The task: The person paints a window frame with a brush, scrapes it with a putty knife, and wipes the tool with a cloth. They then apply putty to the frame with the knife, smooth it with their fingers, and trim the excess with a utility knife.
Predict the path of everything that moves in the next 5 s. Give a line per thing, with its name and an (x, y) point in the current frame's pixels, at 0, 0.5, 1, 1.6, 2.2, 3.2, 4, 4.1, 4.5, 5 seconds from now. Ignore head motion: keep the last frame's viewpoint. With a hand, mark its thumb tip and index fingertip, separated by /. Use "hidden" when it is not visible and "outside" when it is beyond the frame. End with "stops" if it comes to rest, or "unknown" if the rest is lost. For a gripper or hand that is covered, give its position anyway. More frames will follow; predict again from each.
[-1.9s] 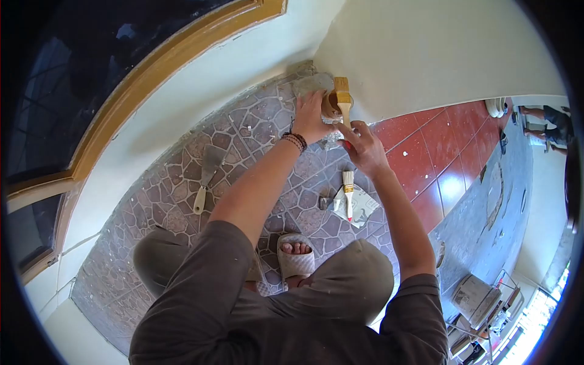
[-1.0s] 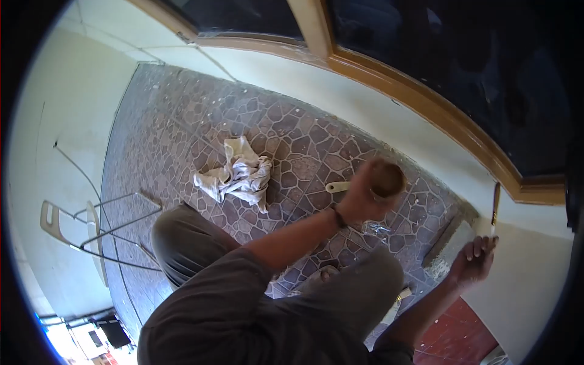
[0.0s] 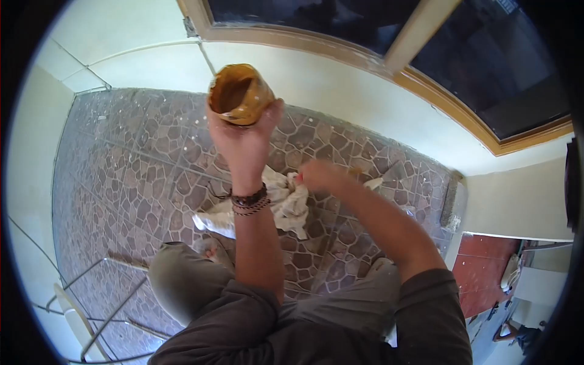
small cup of brown paint: (240, 94) (244, 104) (261, 102) (324, 121) (350, 169) (356, 162) stops
paintbrush with brown-coated bristles: (351, 172) (395, 208) (388, 181) (395, 157) (399, 163) (407, 142) (409, 140) (409, 140) (412, 147) (416, 142)
crumpled white cloth: (274, 205) (323, 204) (374, 201) stops
left hand: (278, 105)/(241, 83) (253, 117)/(234, 91) (269, 117)/(257, 87) (335, 138)/(328, 112) (351, 182)/(353, 156) (369, 84)/(382, 63) (362, 70)/(376, 53) (363, 69)/(376, 52) (365, 73)/(378, 57) (363, 77)/(377, 57)
right hand: (298, 182)/(306, 178) (362, 213)/(367, 216) (386, 177)/(390, 182) (414, 143)/(399, 155) (414, 179)/(410, 173) (410, 162)/(409, 155) (412, 159)/(412, 152) (412, 159)/(411, 153) (414, 166)/(414, 159) (418, 162)/(419, 155)

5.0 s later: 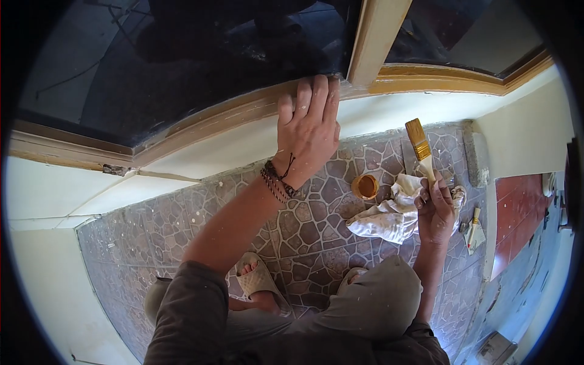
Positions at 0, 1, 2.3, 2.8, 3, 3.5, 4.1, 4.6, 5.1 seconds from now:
paintbrush with brown-coated bristles: (424, 156) (431, 161) (445, 172) (446, 171) (474, 182) (413, 192) (370, 189) stops
left hand: (330, 120)/(334, 84) (309, 120)/(310, 81) (157, 156)/(148, 145) (147, 153)/(147, 145) (149, 149)/(142, 139) (148, 148)/(137, 144) (152, 148)/(140, 146) (145, 149)/(138, 140) (163, 154)/(152, 138)
right hand: (436, 184)/(433, 170) (443, 191)/(439, 176) (456, 207)/(454, 190) (455, 208)/(453, 193) (467, 215)/(465, 208) (411, 208)/(410, 204) (369, 204)/(380, 197) (456, 213)/(457, 212) (407, 174)/(419, 168)

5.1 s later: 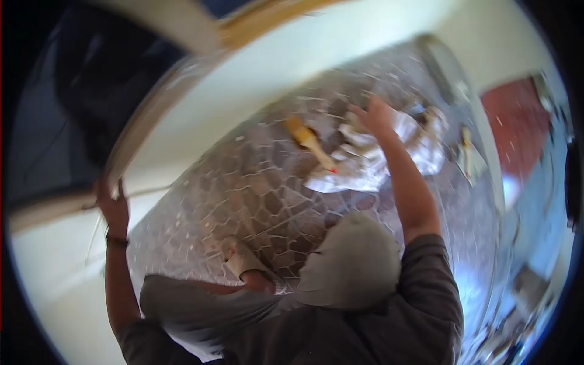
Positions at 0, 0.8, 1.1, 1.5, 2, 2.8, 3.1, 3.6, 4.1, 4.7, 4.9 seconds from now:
putty knife with cream handle: hidden (354, 74) (254, 134) (186, 128) (185, 120) (193, 108) (203, 134) (232, 211) (206, 115) (188, 114) (198, 116)
left hand: (117, 180)/(105, 172) (156, 145)/(135, 119) (178, 111)/(162, 80) (156, 127)/(150, 117) (160, 103)/(174, 116) (163, 95)/(174, 110) (154, 112)/(161, 124) (178, 101)/(175, 73) (155, 108)/(154, 88) (138, 134)/(133, 116) (124, 155)/(120, 144)
right hand: (357, 111)/(371, 100) (352, 89)/(349, 82) (252, 135)/(256, 134) (174, 121)/(188, 129) (171, 111)/(186, 119) (178, 101)/(196, 109) (185, 134)/(202, 145) (225, 221)/(224, 212) (195, 119)/(206, 83) (176, 119)/(188, 96) (187, 118)/(206, 85)

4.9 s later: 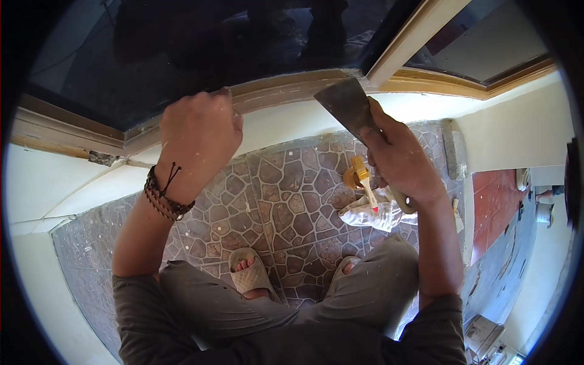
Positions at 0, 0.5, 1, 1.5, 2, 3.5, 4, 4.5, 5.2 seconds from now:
putty knife with cream handle: (365, 133) (370, 134) (366, 130) (368, 153) (303, 224) (392, 125) (381, 125) (373, 128) (373, 127)
left hand: (230, 115)/(226, 98) (244, 119)/(238, 88) (273, 115)/(269, 83) (308, 111)/(327, 76) (318, 108)/(335, 71) (305, 121)/(321, 88) (327, 131)/(331, 113) (345, 112)/(341, 126) (345, 109)/(340, 123)
right hand: (368, 132)/(372, 110) (374, 133)/(373, 108) (368, 131)/(364, 108) (372, 157)/(364, 131) (325, 233)/(293, 212) (395, 130)/(395, 105) (386, 129)/(387, 105) (377, 131)/(377, 111) (377, 132)/(376, 114)

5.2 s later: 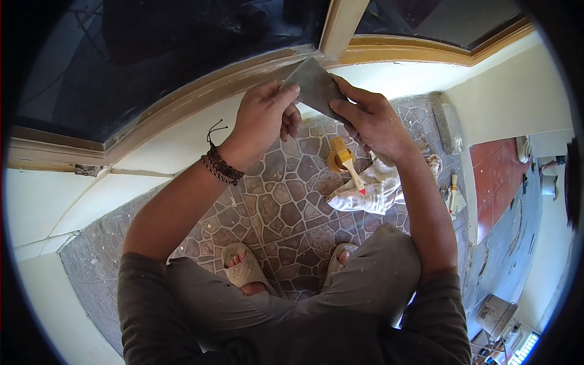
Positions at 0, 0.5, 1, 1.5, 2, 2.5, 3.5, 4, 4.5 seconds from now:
putty knife with cream handle: (332, 100) (322, 102) (316, 110) (303, 109) (278, 128) (254, 146) (233, 165) (230, 165) (250, 153)
left hand: (297, 86)/(295, 102) (293, 84)/(291, 97) (291, 79)/(294, 92) (290, 71)/(287, 80) (274, 99)/(259, 108) (251, 121)/(233, 131) (229, 134)/(214, 142) (230, 132)/(211, 142) (225, 110)/(232, 115)
right hand: (337, 105)/(339, 87) (325, 106)/(326, 88) (317, 106)/(321, 87) (302, 104)/(314, 84) (318, 53)/(321, 72) (309, 59)/(307, 76) (308, 99)/(313, 52) (316, 92)/(314, 47) (251, 155)/(259, 149)

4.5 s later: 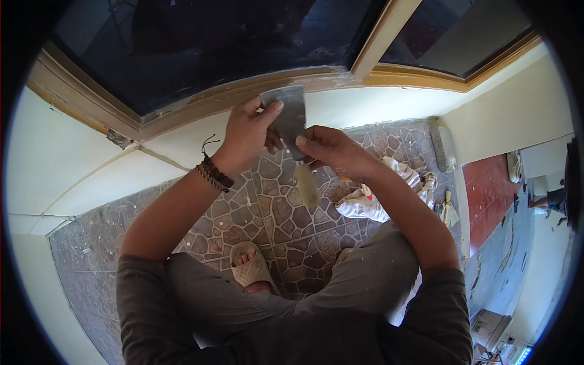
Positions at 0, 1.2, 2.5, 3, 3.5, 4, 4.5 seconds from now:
putty knife with cream handle: (295, 142) (318, 207) (401, 37) (409, 136) (496, 145) (478, 117) hidden
left hand: (281, 104)/(282, 110) (361, 66)/(363, 32) (337, 43)/(343, 24) outside outside unknown
right hand: (298, 143)/(298, 143) (328, 216)/(324, 206) (376, 44)/(410, 23) (403, 130)/(414, 105) (492, 185)/(481, 111) (471, 98)/(472, 75) unknown

